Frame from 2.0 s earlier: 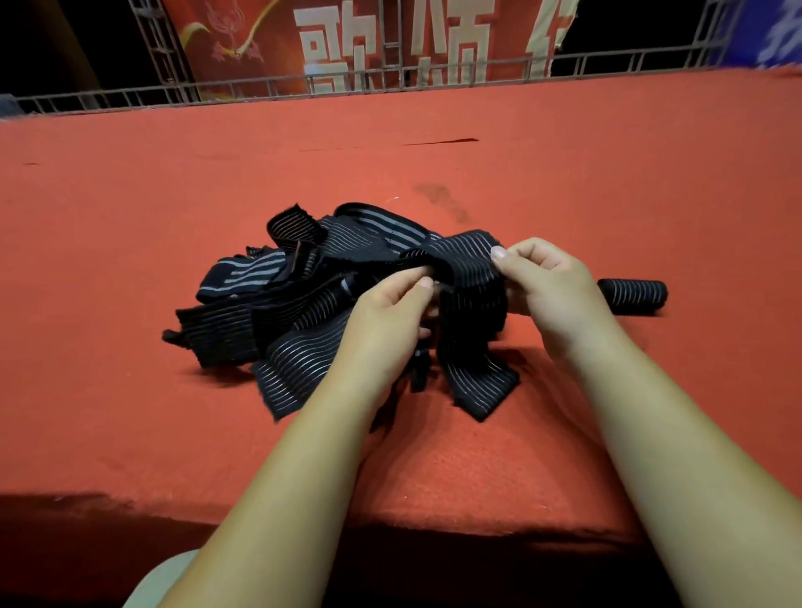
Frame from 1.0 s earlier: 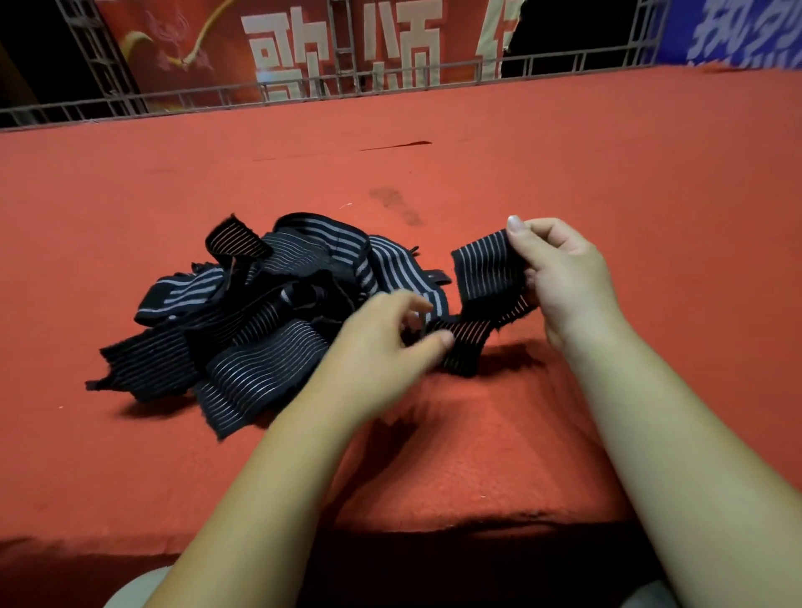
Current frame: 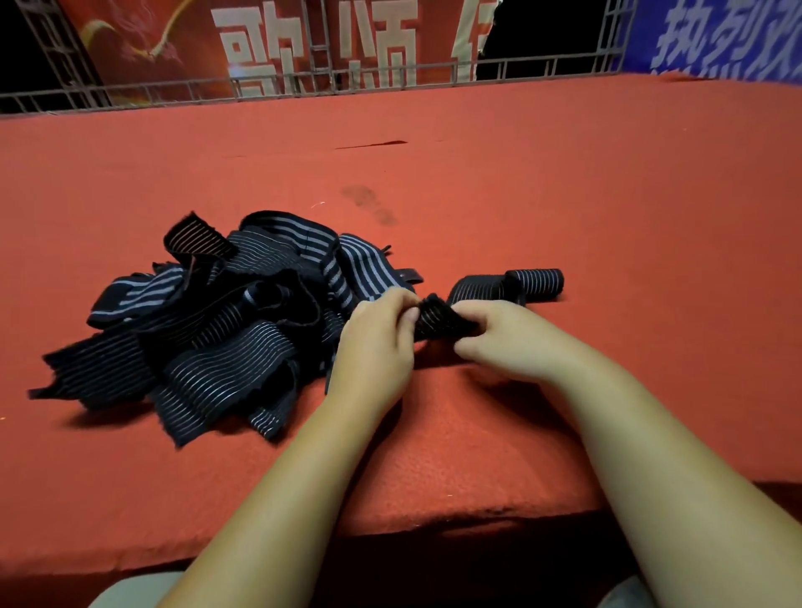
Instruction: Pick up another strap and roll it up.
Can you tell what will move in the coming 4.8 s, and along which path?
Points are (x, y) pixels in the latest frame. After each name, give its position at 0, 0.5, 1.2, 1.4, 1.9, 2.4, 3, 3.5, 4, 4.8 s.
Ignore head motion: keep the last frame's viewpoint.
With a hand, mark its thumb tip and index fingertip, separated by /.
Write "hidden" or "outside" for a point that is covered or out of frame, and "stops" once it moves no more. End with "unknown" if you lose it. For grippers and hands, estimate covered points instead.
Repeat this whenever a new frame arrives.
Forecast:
black elastic strap with thin white stripes: (457, 311) (455, 328) (439, 344) (427, 345) (415, 352) (399, 328) (308, 193) (336, 138) (312, 121) (278, 188)
black elastic strap with thin white stripes: hidden hidden hidden (298, 346) (287, 321) (234, 233) outside (303, 120) (303, 122) (278, 188)
left hand: (408, 313)/(416, 310) (415, 308)/(420, 278) (340, 278)/(326, 278) (325, 323)/(301, 316) (284, 263)/(256, 253) (214, 193)/(189, 120) outside outside unknown
right hand: (463, 347)/(439, 339) (445, 268)/(438, 287) (408, 286)/(405, 293) (396, 290)/(397, 298) (371, 311)/(374, 312) (360, 252)/(355, 259) outside outside outside outside

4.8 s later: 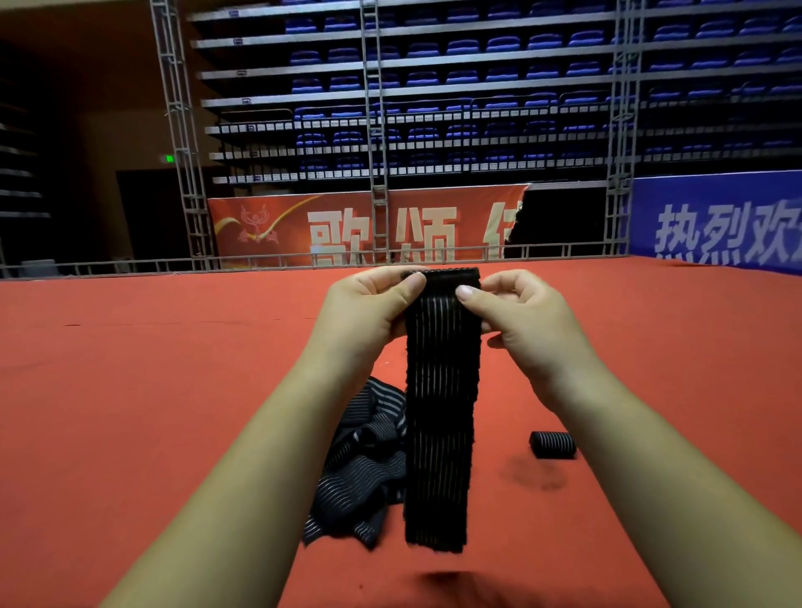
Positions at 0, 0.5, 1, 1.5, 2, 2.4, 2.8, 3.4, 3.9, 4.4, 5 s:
black elastic strap with thin white stripes: (441, 407) (451, 493) (467, 523) (467, 531) (469, 533) (471, 531) (470, 534) (472, 535) (472, 535) (475, 534) (473, 523)
left hand: (416, 284)/(428, 278) (420, 316)/(426, 341) (438, 428)/(444, 419) (439, 444)/(444, 439) (444, 452)/(445, 435) (447, 446)/(449, 441) (445, 449)/(444, 437) (445, 450)/(446, 439) (442, 443)/(442, 433) stops
right hand: (466, 291)/(477, 291) (463, 331)/(453, 336) (473, 434)/(469, 428) (467, 447)/(461, 439) (470, 450)/(464, 439) (471, 450)/(468, 440) (468, 447)/(465, 441) (471, 440)/(466, 436) (474, 441)/(468, 434) (477, 433)/(469, 435) (475, 442)/(470, 433)

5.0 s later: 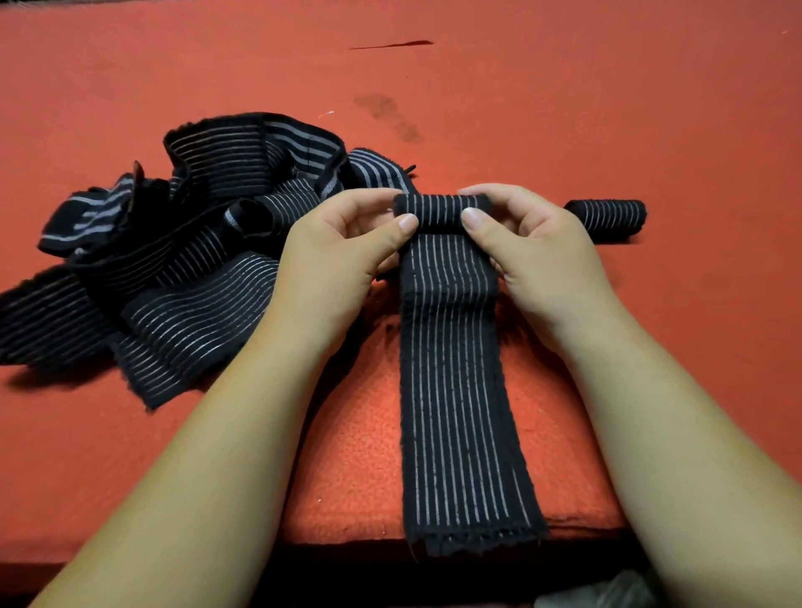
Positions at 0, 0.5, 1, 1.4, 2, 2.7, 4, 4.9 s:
black elastic strap with thin white stripes: (456, 357) (456, 338) (443, 326) (444, 316) (443, 301) (437, 283) (444, 246) (443, 240)
left hand: (408, 225)/(404, 203) (407, 227)/(406, 205) (409, 218)/(398, 209) (408, 227)/(408, 211) (418, 222)/(416, 207) (407, 222)/(405, 193) (416, 217)/(410, 190) (418, 217)/(409, 186)
right hand: (470, 221)/(461, 203) (472, 226)/(465, 196) (468, 211)/(464, 193) (470, 231)/(461, 194) (465, 231)/(464, 195) (468, 217)/(460, 201) (473, 203)/(457, 204) (467, 234)/(470, 178)

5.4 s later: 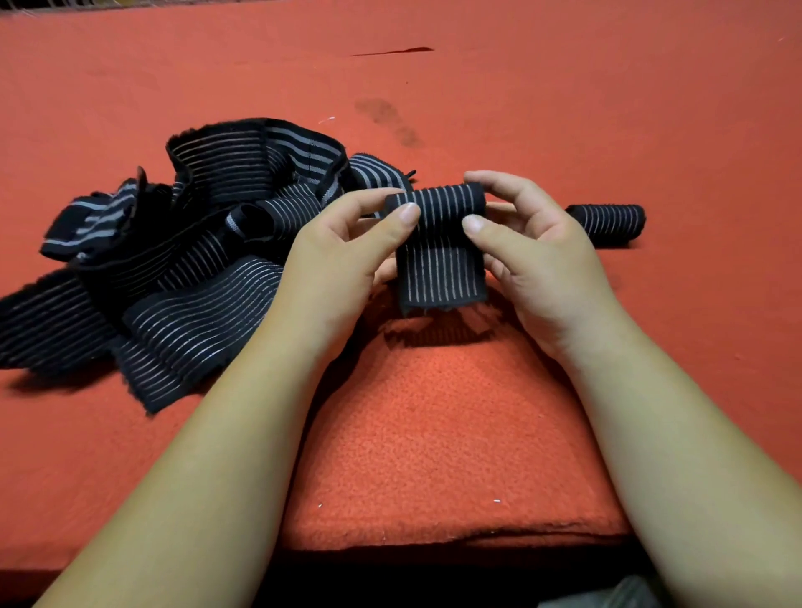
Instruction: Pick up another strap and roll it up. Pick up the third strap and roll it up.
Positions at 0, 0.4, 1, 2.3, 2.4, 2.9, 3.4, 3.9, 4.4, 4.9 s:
black elastic strap with thin white stripes: (440, 241) (443, 225) (443, 214) (617, 233) (617, 236) (606, 246) (607, 247) (617, 248) (628, 249) (628, 249)
black elastic strap with thin white stripes: (200, 326) (200, 326) (200, 326) (200, 326) (200, 326) (200, 326) (200, 326) (200, 326) (303, 277) (267, 289)
left hand: (408, 217)/(408, 204) (410, 218)/(406, 209) (409, 215)/(412, 207) (596, 240)/(588, 231) (594, 241)/(585, 237) (594, 254)/(583, 242) (587, 265)/(562, 244) (487, 256)/(502, 252) (285, 278)/(280, 241) (223, 316)/(234, 292)
right hand: (469, 225)/(467, 186) (476, 219)/(471, 183) (470, 231)/(470, 182) (666, 238)/(655, 221) (664, 249)/(648, 235) (657, 247)/(633, 237) (665, 252)/(670, 232) (602, 217)/(585, 201) (424, 256)/(405, 253) (311, 324)/(288, 281)

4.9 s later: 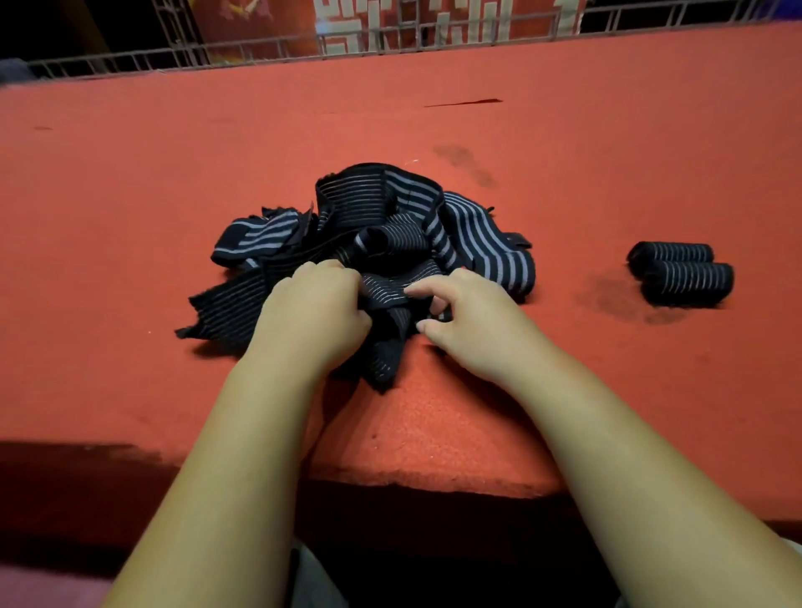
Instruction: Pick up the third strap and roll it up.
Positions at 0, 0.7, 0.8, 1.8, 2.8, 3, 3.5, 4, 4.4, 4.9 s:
black elastic strap with thin white stripes: (382, 295) (411, 255) (415, 254) (546, 301) (538, 273) (539, 262) (541, 301) (532, 330) (495, 334) (474, 336)
left hand: (360, 309)/(364, 293) (348, 280)/(369, 268) (360, 273)/(374, 262) (489, 284)/(478, 264) (494, 242)/(509, 254) (490, 228)/(497, 232) (505, 247)/(514, 250) (497, 256)/(500, 257) (372, 288)/(379, 270) (374, 349)/(411, 297)
right hand: (420, 323)/(404, 288) (470, 245)/(460, 251) (476, 245)/(469, 254) (577, 247)/(590, 265) (554, 266)/(543, 260) (568, 233)/(570, 265) (549, 259)/(570, 293) (531, 261)/(530, 281) (479, 272)/(497, 294) (458, 277)/(466, 292)

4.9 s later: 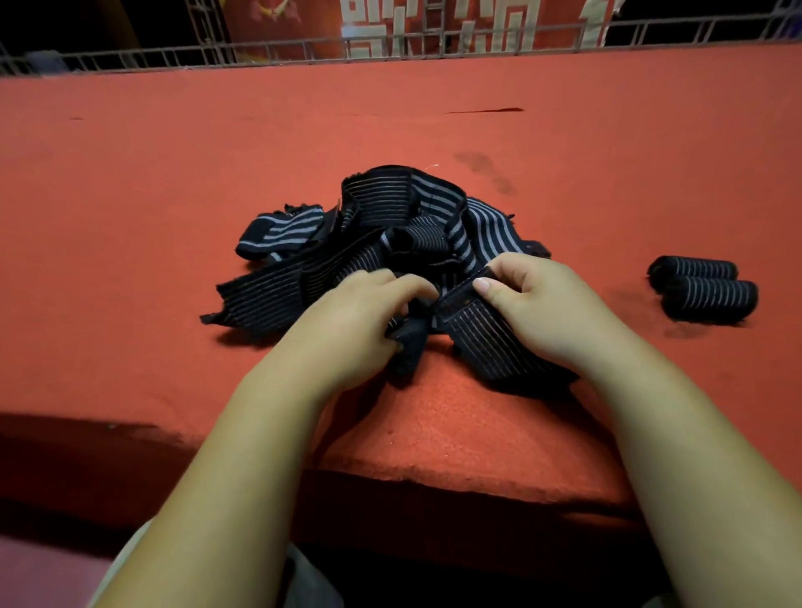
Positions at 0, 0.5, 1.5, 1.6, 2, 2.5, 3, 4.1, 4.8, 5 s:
black elastic strap with thin white stripes: (491, 341) (515, 341) (638, 218) (693, 161) outside outside outside outside (535, 379) (531, 371)
black elastic strap with thin white stripes: (407, 345) (421, 336) (498, 107) (516, 57) outside outside outside outside (537, 379) (533, 370)
left hand: (392, 348)/(431, 298) (409, 357)/(396, 345) outside outside unknown
right hand: (479, 282)/(487, 297) (507, 278)/(514, 295) (699, 115)/(664, 143) (783, 18)/(733, 52) unknown

